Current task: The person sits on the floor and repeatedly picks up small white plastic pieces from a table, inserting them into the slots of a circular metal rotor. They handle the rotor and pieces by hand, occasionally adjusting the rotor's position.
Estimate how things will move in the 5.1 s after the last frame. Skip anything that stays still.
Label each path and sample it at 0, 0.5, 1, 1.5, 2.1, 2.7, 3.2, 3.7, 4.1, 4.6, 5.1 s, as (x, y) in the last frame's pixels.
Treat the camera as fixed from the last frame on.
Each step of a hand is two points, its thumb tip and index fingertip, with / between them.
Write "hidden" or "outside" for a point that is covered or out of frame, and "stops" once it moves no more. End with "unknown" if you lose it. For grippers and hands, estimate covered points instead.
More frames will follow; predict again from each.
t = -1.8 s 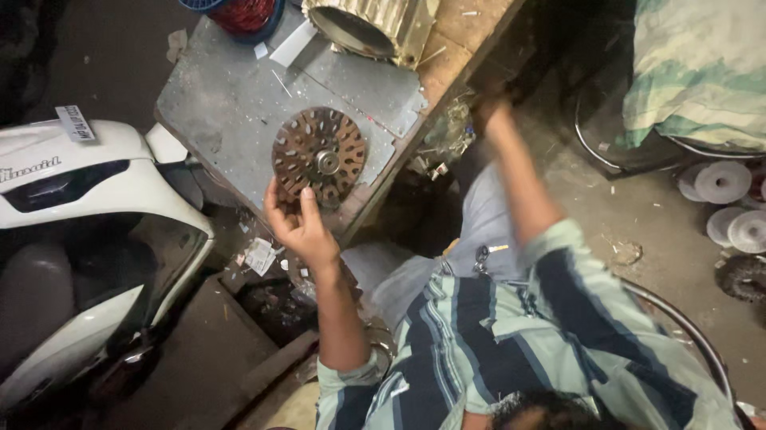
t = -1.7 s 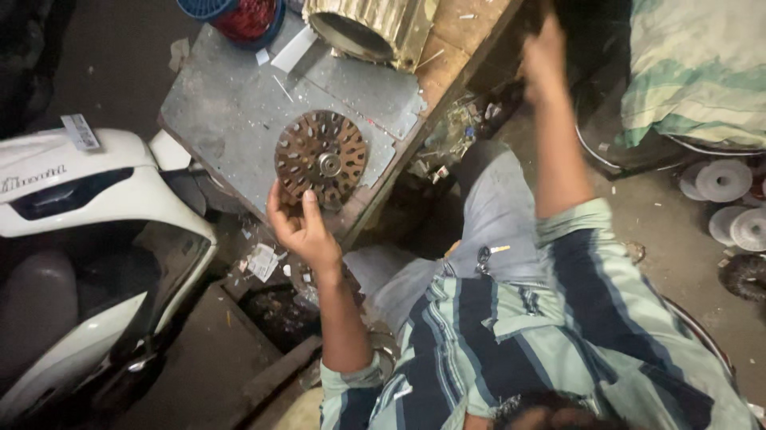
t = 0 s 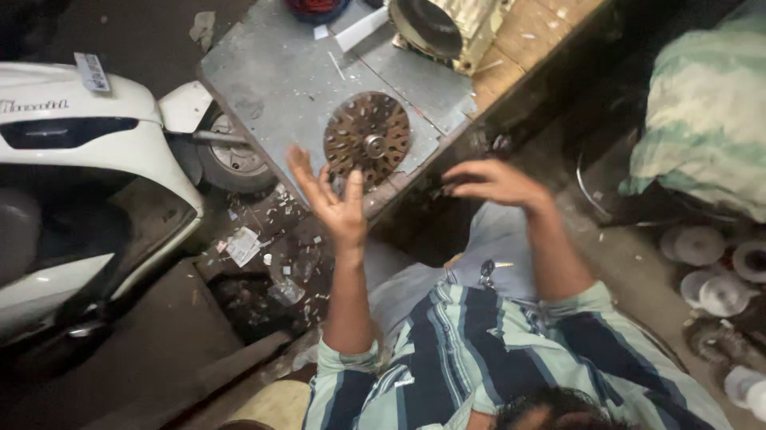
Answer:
round slotted metal rotor: (367, 140) (375, 135) (378, 135) (372, 134) (366, 126) (375, 120) stops
large clear plastic jar with label: hidden hidden outside outside (195, 64) (186, 118) (195, 132) (216, 173) (201, 163) (204, 135) (192, 135)
left hand: (357, 172)/(292, 152) (369, 163)/(324, 137) (368, 163)/(330, 136) (363, 161)/(325, 136) (358, 153)/(320, 130) (205, 131)/(210, 121) (221, 106)/(225, 96) (212, 104)/(217, 93) (214, 109)/(217, 96) (211, 100)/(212, 85) (195, 78)/(202, 58)

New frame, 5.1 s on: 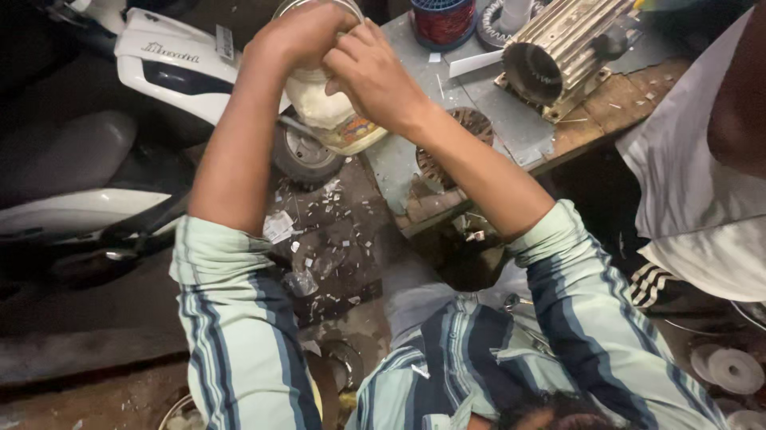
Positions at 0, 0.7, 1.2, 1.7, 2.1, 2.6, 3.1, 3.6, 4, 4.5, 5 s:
round slotted metal rotor: (457, 143) (457, 143) (430, 136) (460, 150) (468, 151) (441, 133) (441, 133) (441, 133) (441, 133) (441, 133) (433, 131)
large clear plastic jar with label: (335, 90) (385, 93) stops
bunch of small white plastic pieces: hidden hidden hidden hidden (509, 136) (505, 117) stops
small white plastic piece: hidden hidden hidden hidden hidden (519, 146) (504, 186) (465, 194) (461, 199) (446, 154) (418, 122)
right hand: (329, 85)/(331, 69) (433, 117)/(463, 61) (402, 181)/(436, 105) (455, 148)/(463, 139) (456, 157)/(460, 154) (529, 155)/(529, 142) (506, 193)/(511, 189) (472, 198)/(472, 193) (467, 194)/(469, 188) (448, 158)/(451, 152) (423, 128)/(427, 125)

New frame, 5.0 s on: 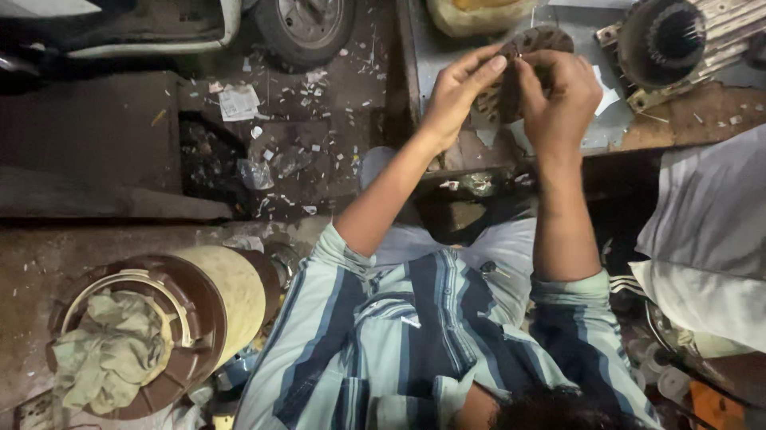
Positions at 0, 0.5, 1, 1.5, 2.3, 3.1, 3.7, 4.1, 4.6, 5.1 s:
round slotted metal rotor: (517, 74) (514, 78) (513, 82) (521, 78) (527, 76) (554, 72) stops
small white plastic piece: (518, 55) (517, 58) (515, 62) (539, 62) stops
small white plastic piece: hidden hidden hidden hidden (573, 99) (570, 105) (555, 113) (557, 114) (542, 116) (545, 111)
left hand: (497, 68)/(506, 50) (496, 66)/(508, 50) (495, 67)/(506, 50) (487, 67)/(497, 48) (494, 64)/(500, 41) (542, 116)/(544, 112) (536, 125)/(538, 119) (532, 118)/(536, 115) (531, 111)/(534, 96) (538, 114)/(539, 105)
right hand: (525, 64)/(533, 64) (516, 59)/(544, 41) (537, 49)/(539, 31) (571, 101)/(578, 85) (573, 108)/(594, 97) (577, 105)/(578, 104) (559, 115)/(561, 112) (560, 119)/(563, 112) (548, 122)/(549, 113) (547, 119)/(546, 112)

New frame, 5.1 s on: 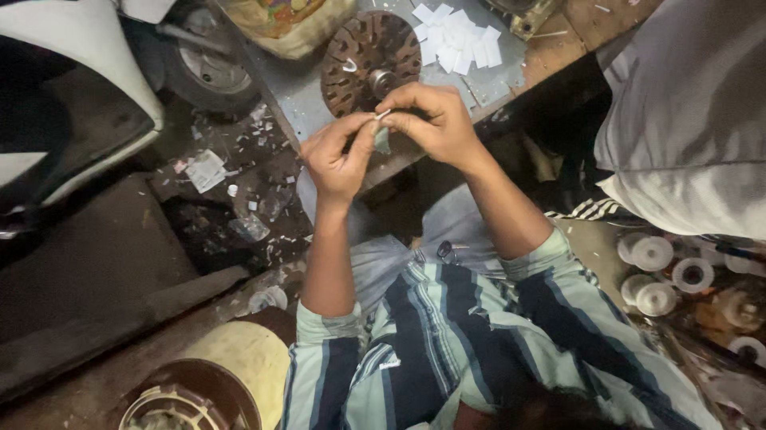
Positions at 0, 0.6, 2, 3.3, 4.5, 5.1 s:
small white plastic piece: (382, 115) (375, 126) (376, 130) (373, 120) stops
left hand: (373, 123)/(368, 116) (363, 127)/(354, 121) (364, 139)/(363, 127) (364, 127)/(357, 118) (368, 131)/(365, 120) (370, 132)/(365, 122)
right hand: (391, 118)/(388, 110) (389, 124)/(389, 118) (385, 134)/(384, 127) (389, 122)/(385, 114) (388, 132)/(388, 124) (390, 128)/(387, 117)

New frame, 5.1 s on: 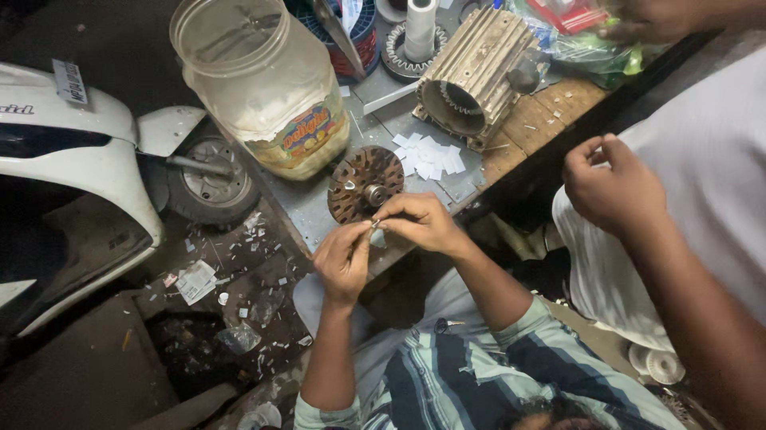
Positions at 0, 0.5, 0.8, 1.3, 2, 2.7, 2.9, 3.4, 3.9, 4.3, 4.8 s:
small white plastic piece: (375, 223) (373, 229) (372, 225) (374, 227) (374, 228) (370, 232) (371, 232) (370, 236) (373, 234) (376, 231) (378, 206)
left hand: (369, 231)/(364, 225) (369, 234)/(365, 230) (367, 231)/(361, 224) (367, 233)/(363, 225) (368, 236)/(365, 229) (367, 234)/(363, 231) (367, 233)/(364, 230) (360, 238)/(364, 233) (365, 236)/(364, 234) (371, 237)/(365, 231) (350, 223)/(317, 204)

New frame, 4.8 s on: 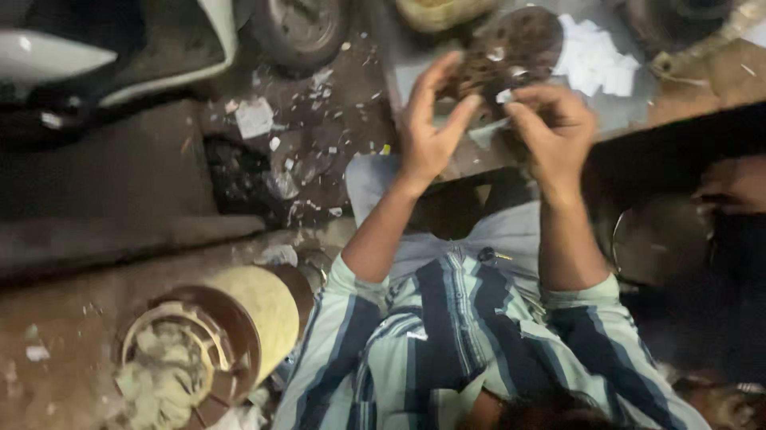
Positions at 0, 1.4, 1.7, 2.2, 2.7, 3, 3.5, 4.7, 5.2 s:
round slotted metal rotor: (512, 60) (503, 74) (502, 74) (506, 65) (506, 58) (504, 58) (510, 59) (476, 93) hidden
small white plastic piece: (504, 97) hidden (506, 44) (502, 42) (498, 40) (498, 40) (498, 40) hidden hidden
left hand: (472, 100)/(451, 58) (486, 96)/(488, 54) (484, 97)/(480, 51) (483, 91)/(479, 50) (474, 87)/(466, 41) (471, 90)/(465, 47) (472, 92)/(463, 49) (454, 81)/(448, 62) unknown
right hand: (514, 105)/(519, 95) (517, 49)/(510, 35) (511, 58)/(509, 27) (513, 50)/(511, 18) (554, 64)/(567, 38) (553, 63)/(559, 49) (564, 58)/(568, 40) unknown

